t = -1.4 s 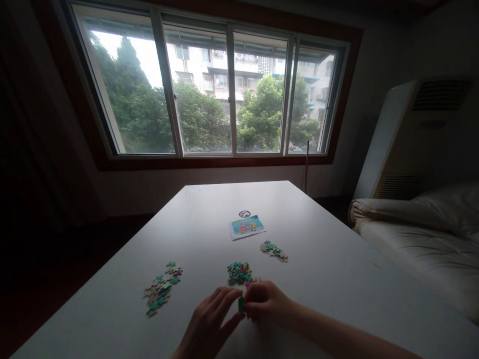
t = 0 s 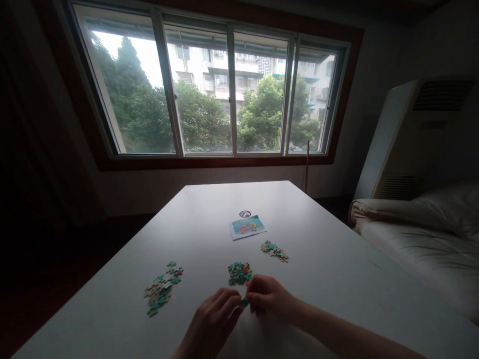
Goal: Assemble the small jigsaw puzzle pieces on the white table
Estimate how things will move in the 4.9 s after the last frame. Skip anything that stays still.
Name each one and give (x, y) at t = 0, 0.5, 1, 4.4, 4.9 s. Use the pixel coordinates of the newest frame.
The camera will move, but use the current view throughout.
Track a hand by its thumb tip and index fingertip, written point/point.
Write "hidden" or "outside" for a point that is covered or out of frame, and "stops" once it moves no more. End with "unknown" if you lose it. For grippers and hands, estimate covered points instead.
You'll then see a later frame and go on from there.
teal jigsaw piece: (245, 302) (282, 246) (280, 245) hidden hidden
right hand: (244, 296)/(249, 295) (280, 241)/(281, 246) (280, 243)/(280, 244) stops

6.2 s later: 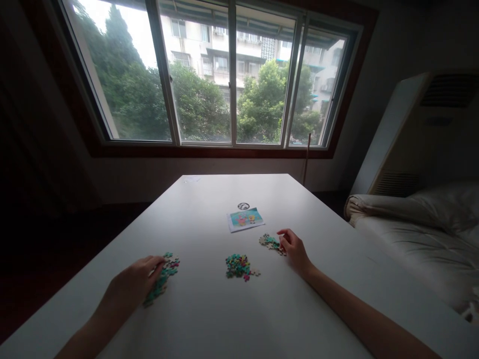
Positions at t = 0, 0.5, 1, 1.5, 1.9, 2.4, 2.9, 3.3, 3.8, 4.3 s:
green jigsaw piece with tan back: hidden (192, 269) (194, 273) (197, 272) (199, 278) stops
left hand: (162, 263)/(164, 265) (189, 276)/(192, 272) (189, 278)/(196, 271) (192, 279)/(195, 278) (197, 283)/(202, 275) (197, 283)/(203, 276) (198, 283)/(204, 275) (197, 281)/(202, 271) (198, 284)/(201, 282) (194, 281)/(203, 280)
right hand: (281, 237)/(278, 236) (280, 237)/(278, 236) (281, 238)/(277, 238) (280, 240)/(276, 239) (278, 244)/(274, 243) (261, 272)/(259, 274) (263, 264)/(263, 270) (266, 265)/(265, 269) (265, 271)/(257, 270) (265, 270)/(257, 269)

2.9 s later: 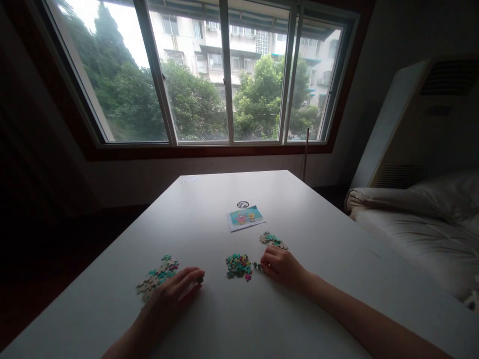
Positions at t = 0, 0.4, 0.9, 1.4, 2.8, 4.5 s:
green jigsaw piece with tan back: (201, 279) (200, 278) (200, 281) (200, 281) (202, 280) (242, 306)
turquoise jigsaw piece with tan back: (257, 266) (257, 266) (253, 265) (252, 264) (247, 266) hidden
left hand: (197, 286)/(203, 278) (196, 284)/(201, 273) (197, 287)/(200, 284) (193, 284)/(202, 282) (197, 286)/(200, 281) (228, 320)/(236, 322)
right hand: (264, 264)/(264, 269) (267, 264)/(265, 268) (266, 270)/(258, 270) (266, 269)/(257, 269) (264, 270)/(256, 269) (245, 310)/(247, 305)

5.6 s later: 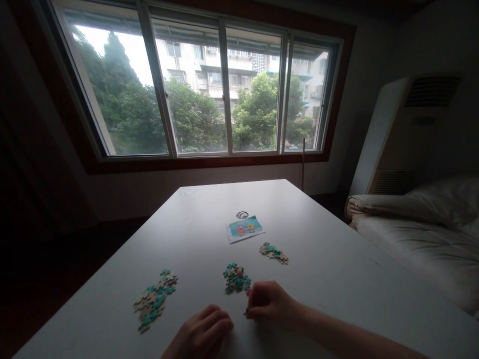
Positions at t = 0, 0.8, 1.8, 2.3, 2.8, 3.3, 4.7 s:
left hand: (223, 331)/(232, 337) (226, 329)/(233, 337) (229, 325)/(234, 325) (247, 310)/(239, 319) unknown
right hand: (245, 320)/(251, 313) (245, 314)/(248, 314) (246, 316)/(245, 315) (247, 309)/(252, 310) stops

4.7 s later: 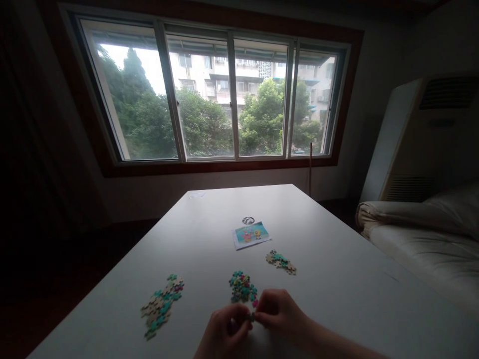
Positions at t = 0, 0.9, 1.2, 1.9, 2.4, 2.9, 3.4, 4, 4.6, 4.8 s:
green jigsaw piece with tan back: (252, 317) (251, 319) (251, 317) (252, 318) (252, 317) (253, 316) (254, 317) (254, 320) (280, 257) hidden
right hand: (256, 319)/(259, 320) (257, 319)/(259, 321) (257, 318)/(259, 321) (255, 320)/(258, 321) (255, 321)/(259, 323) (256, 318)/(261, 318) (256, 318)/(262, 319) (257, 319)/(255, 320) (278, 257)/(283, 266) (278, 269)/(283, 275)

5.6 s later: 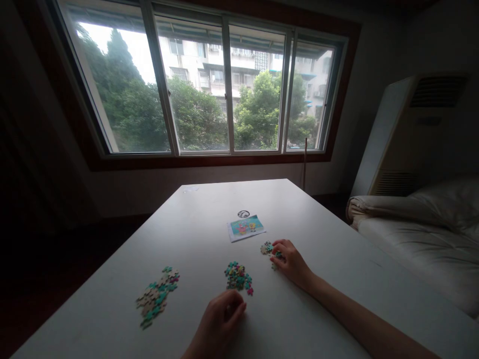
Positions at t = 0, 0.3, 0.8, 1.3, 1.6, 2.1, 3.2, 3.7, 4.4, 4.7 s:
right hand: (273, 259)/(272, 257) (270, 261)/(264, 263) (274, 258)/(268, 264) (275, 258)/(269, 259) (275, 257)/(270, 259) (278, 256)/(272, 258) (278, 255)/(272, 256) (278, 255)/(274, 258) (280, 254)/(272, 254) (278, 256)/(269, 256)

